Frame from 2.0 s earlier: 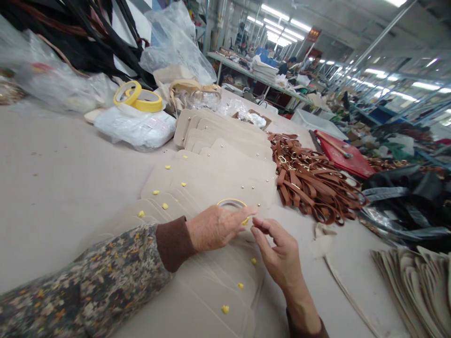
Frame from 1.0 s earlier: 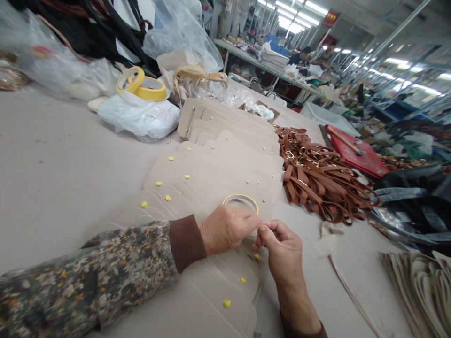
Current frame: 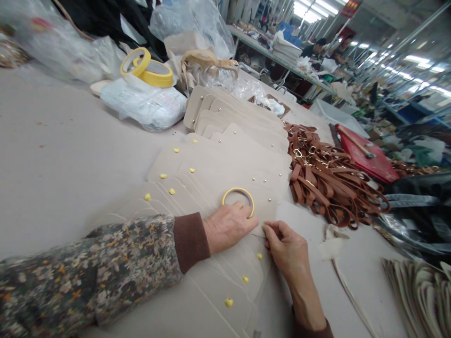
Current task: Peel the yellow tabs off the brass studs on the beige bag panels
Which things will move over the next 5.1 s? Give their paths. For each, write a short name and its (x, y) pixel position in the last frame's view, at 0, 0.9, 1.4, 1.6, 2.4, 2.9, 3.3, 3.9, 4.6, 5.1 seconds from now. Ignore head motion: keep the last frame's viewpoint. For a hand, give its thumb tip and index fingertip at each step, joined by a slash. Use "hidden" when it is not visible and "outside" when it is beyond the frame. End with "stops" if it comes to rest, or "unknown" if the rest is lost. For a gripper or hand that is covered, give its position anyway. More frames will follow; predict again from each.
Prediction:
thin yellow tape roll: (238, 203) (242, 196) (246, 201) (246, 203) (237, 198) (234, 196) (229, 187) (230, 185) (230, 183) (227, 186)
left hand: (248, 224)/(247, 227) (250, 214)/(258, 213) (262, 226)/(266, 212) (259, 224)/(260, 221) (248, 218)/(245, 219) (245, 212)/(244, 215) (238, 200)/(241, 202) (239, 197)/(241, 200) (238, 198)/(240, 201) (236, 202)/(239, 205)
right hand: (265, 226)/(266, 226) (260, 237)/(260, 249) (267, 226)/(259, 222) (267, 227)/(260, 225) (270, 218)/(269, 223) (266, 217)/(270, 217) (266, 218)/(264, 223) (268, 217)/(267, 220) (268, 219)/(266, 216) (260, 221)/(258, 224)

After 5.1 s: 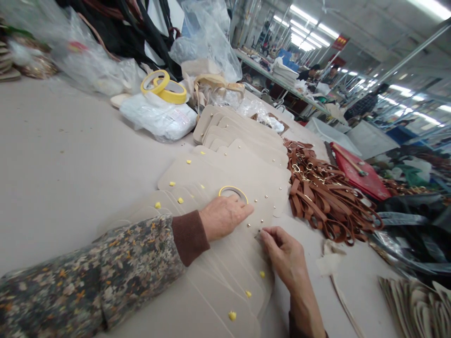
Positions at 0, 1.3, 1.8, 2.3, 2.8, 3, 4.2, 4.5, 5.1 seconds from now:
left hand: (240, 212)/(243, 216) (249, 221)/(247, 221) (243, 215)/(241, 217) (242, 217)/(240, 219) (240, 216)/(238, 218) (240, 216)/(239, 218) (249, 220)/(253, 212) (247, 217)/(244, 219) (242, 216)/(241, 218)
right hand: (263, 233)/(260, 236) (258, 222)/(255, 223) (254, 222)/(254, 226) (249, 226)/(250, 233) (253, 229)/(253, 230) (252, 230)/(250, 231) (256, 221)/(251, 220) (254, 219)/(252, 220) (257, 206)/(257, 212)

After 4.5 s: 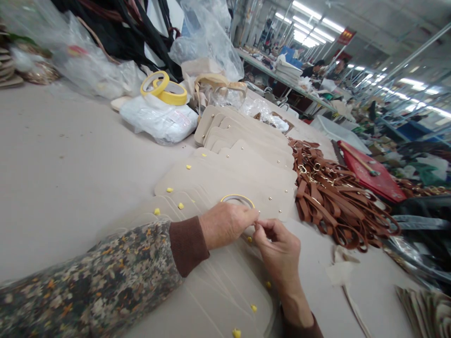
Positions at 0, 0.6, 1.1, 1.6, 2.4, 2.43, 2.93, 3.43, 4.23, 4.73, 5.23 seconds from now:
thin yellow tape roll: (237, 205) (234, 203) (233, 204) (233, 204) (235, 181) (234, 183) (237, 184) (240, 187) (238, 197) (239, 199) (243, 206)
fanned stack of beige bag panels: (209, 273) (209, 273) (209, 273) (209, 273) (209, 273) (209, 273) (209, 273) (219, 266) (214, 267) (210, 269) (212, 271)
left hand: (251, 224)/(248, 226) (246, 222)/(244, 224) (245, 223)/(245, 225) (245, 222)/(245, 224) (244, 195)/(247, 197) (244, 196)/(247, 197) (246, 199)/(249, 200) (246, 205)/(251, 204) (242, 217)/(249, 216) (242, 218)/(248, 218) (247, 228)/(251, 233)
right hand: (259, 226)/(257, 227) (261, 211)/(261, 217) (260, 210)/(264, 207) (258, 210)/(256, 213) (272, 215)/(268, 210) (272, 215)/(267, 210) (277, 218)/(270, 216) (260, 282)/(261, 294) (248, 307)/(251, 300) (247, 314)/(243, 297) (259, 297)/(252, 284)

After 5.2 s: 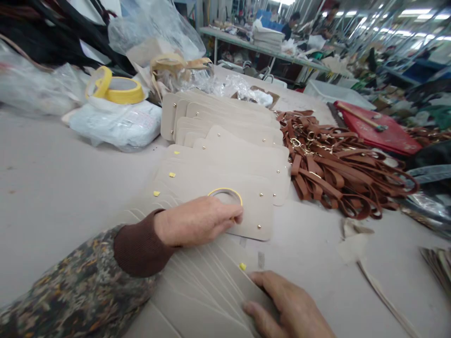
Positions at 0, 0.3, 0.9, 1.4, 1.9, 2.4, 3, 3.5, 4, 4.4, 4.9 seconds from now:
thin yellow tape roll: (225, 201) (234, 205) (235, 207) (237, 206) (225, 204) (223, 204) (227, 200) (230, 204) (229, 204) (229, 201) (224, 202)
left hand: (232, 225)/(237, 229) (243, 225)/(258, 217) (247, 230)/(251, 227) (250, 226)/(249, 232) (239, 223)/(239, 227) (236, 222)/(237, 226) (238, 218)/(245, 219) (249, 223)/(255, 204) (246, 221)/(244, 225) (244, 220)/(244, 224) (238, 221)/(239, 224)
right hand: (257, 299)/(249, 285) (274, 241)/(268, 232) (259, 231)/(253, 232) (268, 219)/(269, 228) (258, 226)/(260, 232) (263, 229)/(268, 230) (256, 233)/(256, 237) (259, 226)/(253, 218) (257, 223)/(254, 223) (267, 210)/(268, 213) (258, 207)/(260, 210)

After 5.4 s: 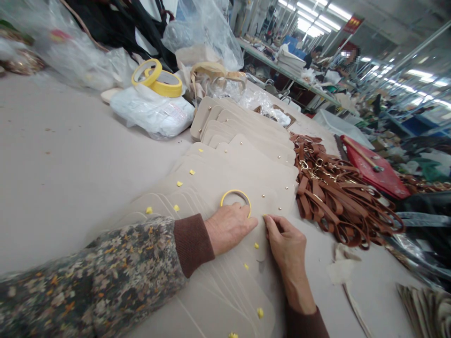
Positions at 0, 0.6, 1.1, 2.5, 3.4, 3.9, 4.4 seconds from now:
thin yellow tape roll: (235, 205) (235, 193) (245, 200) (235, 201) (241, 199) (244, 205) (241, 204)
left hand: (246, 223)/(245, 227) (243, 209)/(245, 212) (256, 221)/(269, 211) (248, 221)/(246, 223) (249, 218)/(252, 220) (260, 227)/(264, 214) (256, 224)/(252, 225)
right hand: (268, 217)/(265, 219) (265, 219)/(262, 219) (269, 226)/(265, 217) (257, 232)/(256, 240) (254, 235)/(252, 243) (265, 228)/(258, 223) (263, 228)/(259, 225)

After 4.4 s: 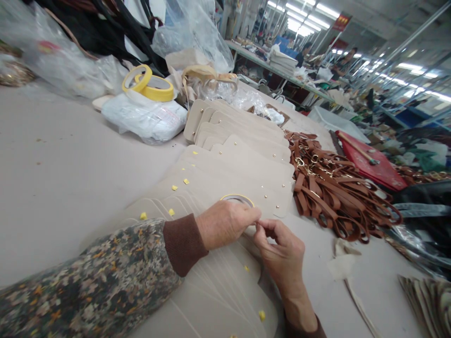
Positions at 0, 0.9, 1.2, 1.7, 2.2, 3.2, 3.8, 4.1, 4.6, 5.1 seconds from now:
thin yellow tape roll: (237, 205) (230, 203) (230, 202) (230, 195) (239, 198) (241, 204) (235, 203) (233, 203) (234, 204) (238, 205)
left hand: (253, 223)/(250, 225) (243, 220)/(242, 224) (243, 220)/(242, 223) (242, 210)/(243, 212) (249, 218)/(254, 216) (256, 223)/(253, 225) (247, 222)/(245, 225) (246, 221)/(244, 224) (246, 222)/(246, 226) (256, 223)/(262, 209)
right hand: (260, 227)/(257, 225) (256, 211)/(257, 215) (260, 216)/(261, 219) (257, 222)/(252, 224) (268, 218)/(266, 212) (262, 220)/(261, 225) (258, 225)/(258, 231) (262, 227)/(264, 226) (260, 223)/(258, 229) (263, 226)/(260, 218)

